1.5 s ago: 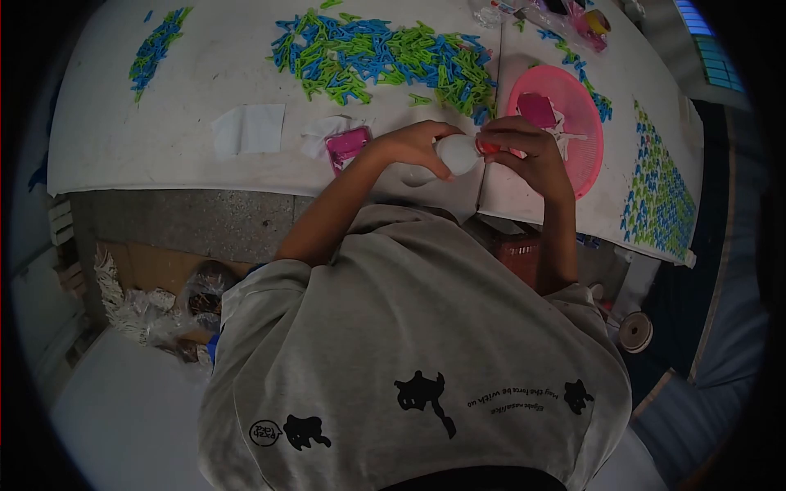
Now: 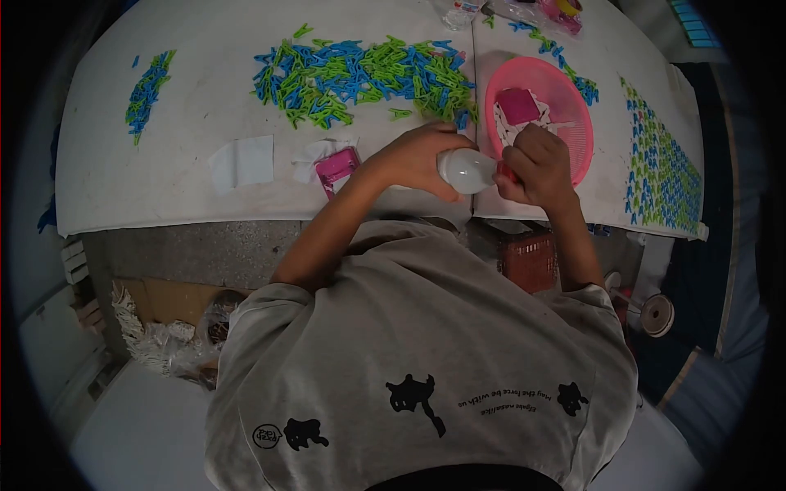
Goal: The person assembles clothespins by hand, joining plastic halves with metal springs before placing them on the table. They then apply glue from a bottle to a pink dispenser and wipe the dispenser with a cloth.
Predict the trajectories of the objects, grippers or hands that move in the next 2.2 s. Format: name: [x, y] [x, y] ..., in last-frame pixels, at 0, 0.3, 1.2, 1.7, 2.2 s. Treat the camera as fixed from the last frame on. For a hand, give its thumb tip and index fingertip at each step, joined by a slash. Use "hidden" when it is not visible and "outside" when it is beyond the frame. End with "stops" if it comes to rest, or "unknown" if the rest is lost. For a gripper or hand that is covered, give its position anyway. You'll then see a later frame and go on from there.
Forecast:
white plastic glue bottle with red cap: [470, 171] [471, 161] [462, 136] [508, 162] [394, 161]
pink dispenser with white roller: [338, 171] [338, 171] [338, 171] [334, 183] [299, 195]
left hand: [455, 193]/[469, 149] [467, 179]/[472, 138] [463, 160]/[464, 120] [336, 202]/[339, 198] [252, 371]/[258, 361]
right hand: [491, 158]/[510, 150] [500, 145]/[514, 149] [470, 125]/[487, 127] [469, 175]/[470, 171] [312, 273]/[315, 267]

